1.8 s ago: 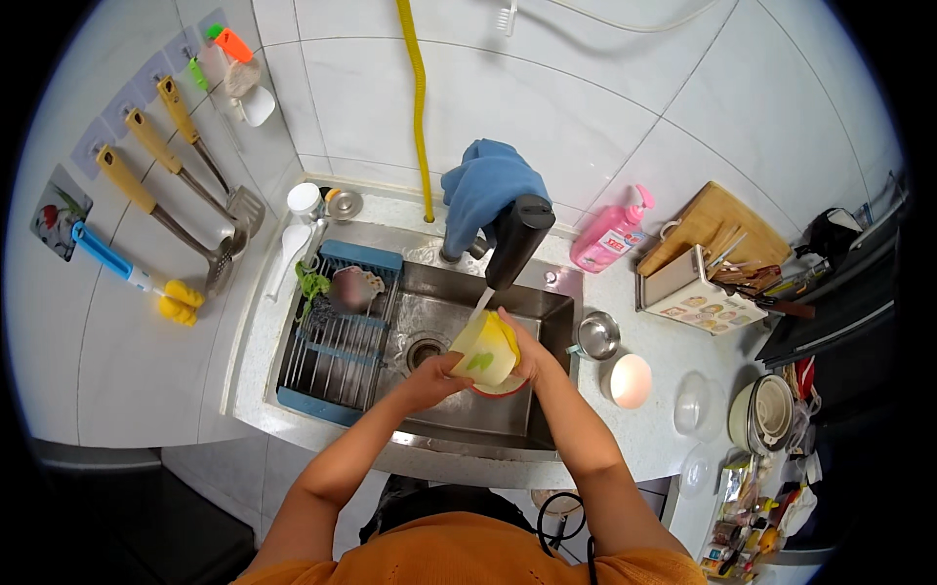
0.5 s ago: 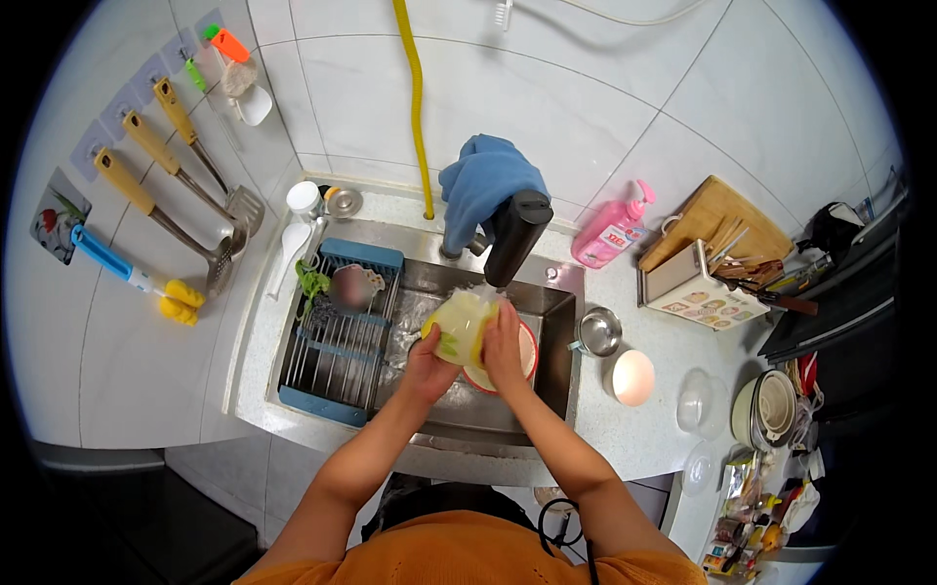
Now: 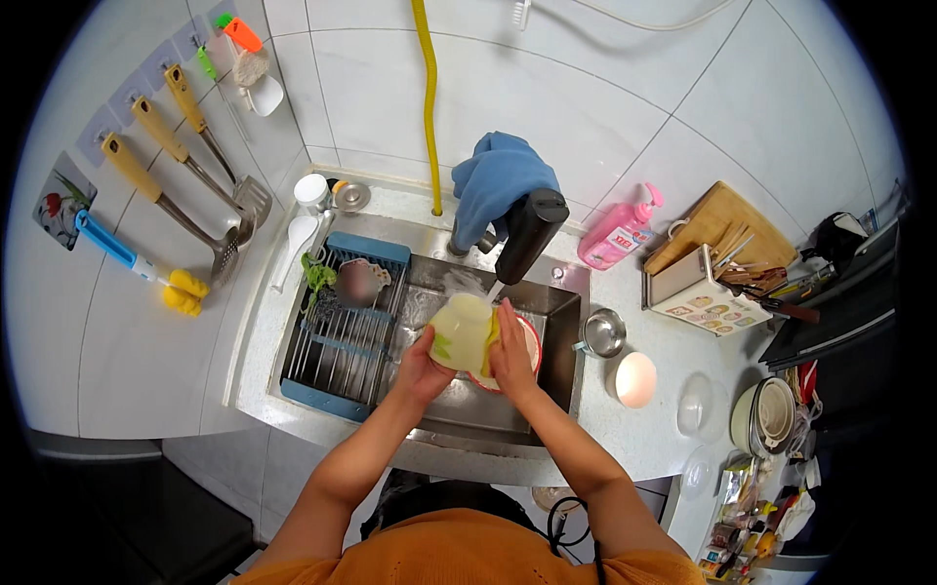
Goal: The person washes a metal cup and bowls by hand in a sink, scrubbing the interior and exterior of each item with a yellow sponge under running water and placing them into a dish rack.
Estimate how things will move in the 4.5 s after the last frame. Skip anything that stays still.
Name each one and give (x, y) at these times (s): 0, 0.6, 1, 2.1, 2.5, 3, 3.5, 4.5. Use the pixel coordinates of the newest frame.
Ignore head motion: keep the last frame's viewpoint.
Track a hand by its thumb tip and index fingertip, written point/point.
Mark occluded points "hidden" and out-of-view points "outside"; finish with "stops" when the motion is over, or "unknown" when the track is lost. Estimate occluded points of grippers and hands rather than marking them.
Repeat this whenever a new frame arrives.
yellow bowl with leaf print: (460, 332) (444, 357) (439, 354) (473, 335) (469, 337) (482, 319) (484, 309) (653, 386)
yellow sponge: (490, 341) (492, 321) (471, 353) (497, 369) (494, 374) (484, 367) (495, 367) (621, 412)
left hand: (427, 325)/(451, 315) (418, 347)/(439, 339) (423, 341)/(443, 335) (445, 337)/(465, 338) (446, 313)/(453, 305) (454, 315)/(451, 301) (466, 316)/(467, 309) (489, 353)/(475, 363)
right hand: (485, 344)/(497, 311) (492, 320)/(496, 299) (467, 351)/(464, 330) (497, 342)/(499, 313) (488, 344)/(491, 336) (481, 340)/(474, 338) (497, 333)/(503, 324) (634, 396)/(621, 392)

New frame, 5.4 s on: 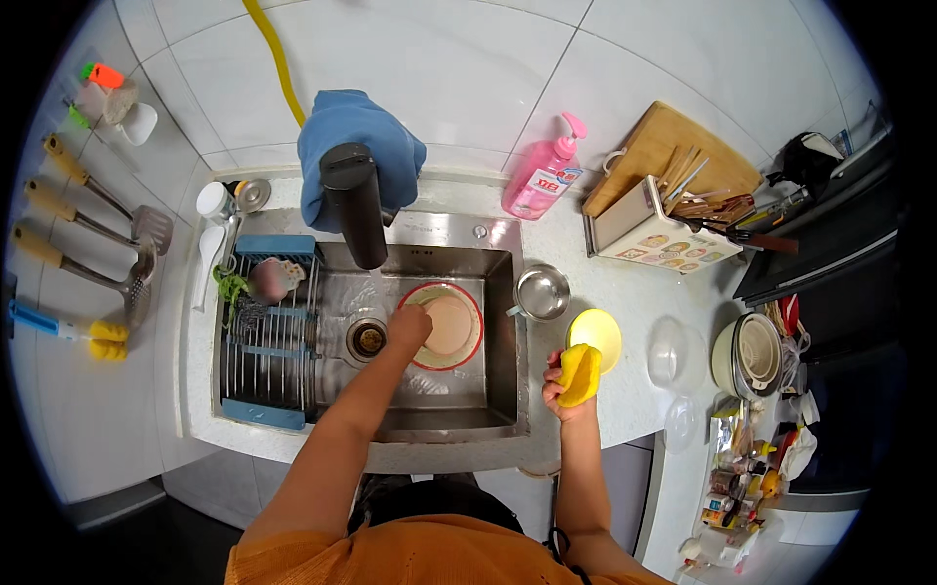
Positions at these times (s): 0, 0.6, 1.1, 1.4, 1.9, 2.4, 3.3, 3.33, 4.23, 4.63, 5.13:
yellow sponge: (578, 374) (496, 343) (405, 328) (431, 328) (410, 311) (413, 299) (391, 298) (391, 296) (373, 290) (392, 289) (416, 287)
pink bowl with leaf print: (445, 325) (369, 333) (350, 337) (354, 340) (360, 342) (354, 332) (352, 322) (353, 322) (363, 336) (336, 298) (354, 302)
left hand: (421, 316)/(418, 318) (360, 334)/(352, 334) (358, 336)/(352, 337) (359, 331)/(350, 335) (361, 326)/(356, 331) (357, 321)/(353, 329) (377, 322)/(366, 272) (376, 319)/(366, 272) (373, 317)/(370, 289) (377, 305)/(349, 274) (381, 321)/(350, 272)
right hand: (586, 354)/(565, 351) (505, 321)/(485, 324) (406, 305)/(405, 287) (424, 297)/(400, 308) (410, 298)/(411, 279) (400, 304)/(421, 281) (396, 309)/(391, 284) (395, 306)/(393, 280) (385, 299)/(387, 276) (388, 294)/(387, 298) (409, 284)/(417, 279)

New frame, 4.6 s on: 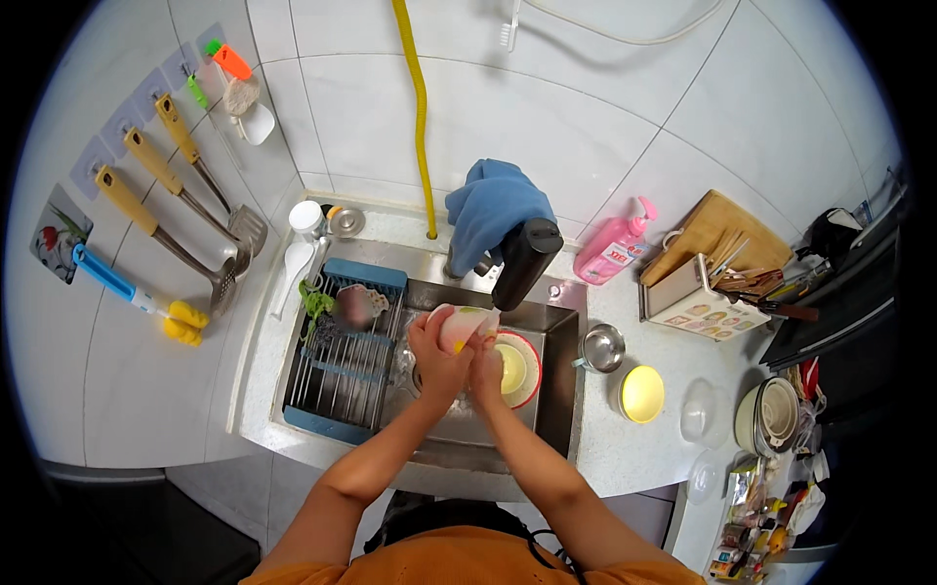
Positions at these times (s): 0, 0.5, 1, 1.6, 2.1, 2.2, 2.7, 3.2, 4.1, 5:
yellow sponge: (479, 330) (500, 331) (480, 334) (484, 334) (488, 334) (482, 338) (478, 336) (475, 335) (487, 357) (478, 342)
pink bowl with leaf print: (467, 329) (470, 336) (475, 356) (474, 325) (469, 348) (472, 350) (477, 326) (474, 354) (468, 351) (468, 359)
left hand: (470, 342)/(450, 312) (467, 357)/(443, 310) (470, 352)/(469, 307) (464, 341)/(459, 308) (463, 354)/(453, 303) (465, 354)/(459, 305) (473, 340)/(458, 302) (474, 352)/(460, 301) (453, 328)/(463, 321) (455, 329)/(469, 324)
right hand: (473, 334)/(467, 338) (495, 328)/(502, 325) (487, 342)/(494, 329) (473, 336)/(464, 339) (488, 340)/(496, 329) (486, 340)/(492, 328) (479, 336)/(472, 343) (484, 338)/(492, 329) (489, 366)/(486, 332) (495, 356)/(487, 338)

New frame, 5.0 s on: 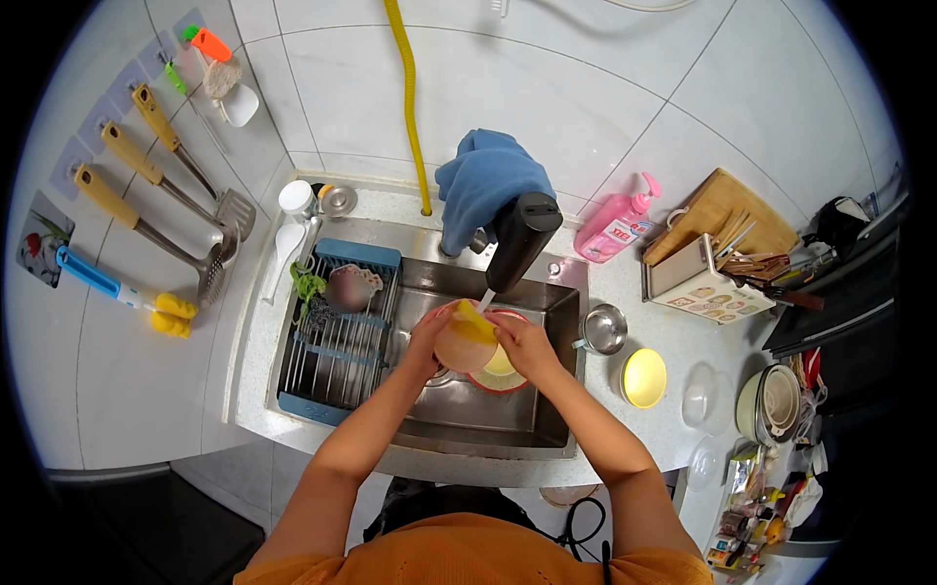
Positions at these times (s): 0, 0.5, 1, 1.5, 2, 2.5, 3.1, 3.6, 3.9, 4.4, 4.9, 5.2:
yellow sponge: (474, 323) (458, 365) hidden hidden hidden hidden hidden hidden hidden (468, 337) (476, 332) (449, 360)
pink bowl with leaf print: (464, 341) (467, 335) (469, 332) (460, 333) (458, 326) (458, 329) (458, 330) (459, 316) (461, 336) (456, 331) stops
left hand: (450, 310)/(465, 304) (456, 310)/(458, 299) (455, 313)/(454, 302) (457, 311)/(453, 296) (451, 311)/(441, 294) (454, 313)/(447, 295) (446, 328)/(442, 302) (450, 321)/(442, 297) (446, 329)/(445, 307) (440, 324)/(438, 306) (434, 327)/(436, 309) (428, 334)/(430, 314)
right hand: (492, 338)/(484, 319) (469, 379)/(450, 347) (452, 367)/(444, 332) (462, 359)/(453, 333) (439, 376)/(437, 334) (469, 356)/(452, 345) (470, 354)/(450, 339) (461, 356)/(450, 339) (474, 358)/(459, 347) (471, 357)/(459, 346) (473, 364)/(461, 352) (466, 367)/(452, 356)

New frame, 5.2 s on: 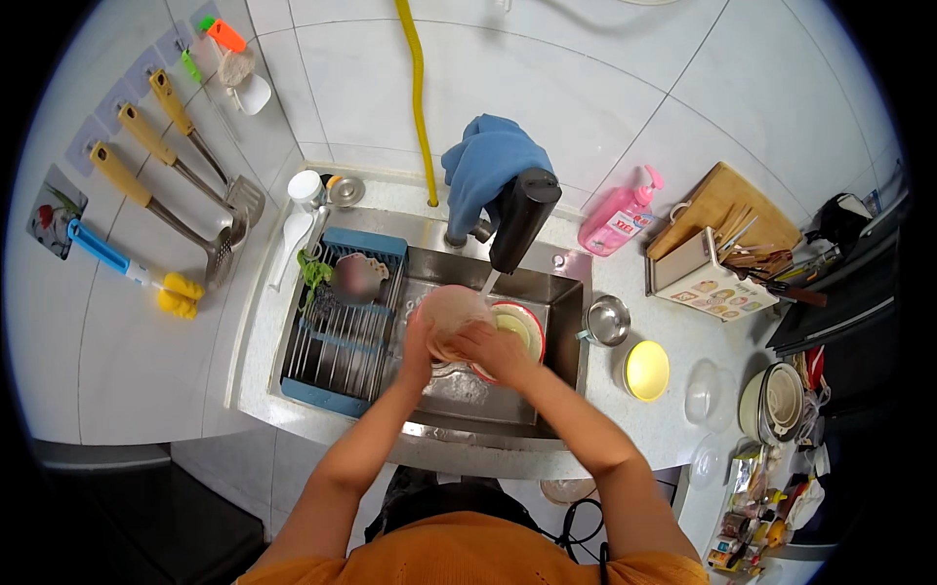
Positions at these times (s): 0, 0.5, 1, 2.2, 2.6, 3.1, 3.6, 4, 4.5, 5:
yellow sponge: (452, 348) (451, 353) (471, 353) (457, 315) (491, 319) (502, 330) (466, 314) (516, 332) (501, 335) (474, 331)
pink bowl with leaf print: (454, 322) (460, 323) (466, 329) (455, 327) (472, 340) (469, 317) (453, 324) (487, 332) (462, 324) (481, 351)
left hand: (432, 322)/(434, 303) (438, 321)/(440, 301) (446, 323)/(453, 309) (451, 339)/(459, 332) (463, 351)/(469, 345) (440, 310)/(469, 307) (449, 319)/(465, 318) (473, 355)/(482, 351) (452, 337)/(463, 331) (473, 370)/(478, 364)
right hand: (469, 356)/(455, 344) (470, 362)/(455, 349) (485, 358)/(471, 348) (467, 336)/(460, 309) (486, 300)/(476, 301) (505, 305)/(485, 306) (472, 316)/(471, 283) (494, 304)/(480, 311) (504, 329)/(512, 304) (477, 317)/(466, 306)

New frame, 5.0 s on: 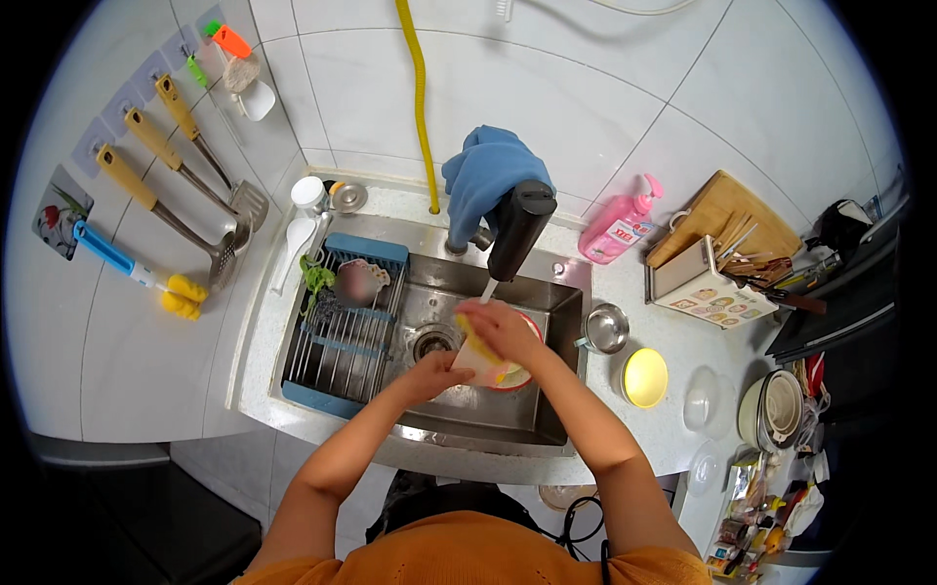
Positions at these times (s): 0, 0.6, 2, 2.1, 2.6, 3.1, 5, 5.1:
yellow sponge: (474, 338) (508, 351) (516, 375) (534, 371) (559, 398) (545, 385) (538, 427) (538, 428)
pink bowl with leaf print: (482, 357) (474, 344) (495, 324) (492, 329) (475, 310) (459, 315) (648, 368) (649, 372)
left hand: (473, 376)/(479, 370) (466, 381)/(470, 369) (488, 352)/(494, 341) (478, 339)/(491, 328) (465, 305)/(477, 304) (447, 352)/(445, 351) (621, 391)/(624, 389) (623, 392)/(627, 392)
right hand: (478, 323)/(467, 313) (508, 324)/(483, 331) (515, 340)/(499, 353) (541, 340)/(523, 358) (573, 368)/(553, 391) (556, 355)/(537, 373) (555, 399)/(533, 411) (554, 396)/(532, 408)

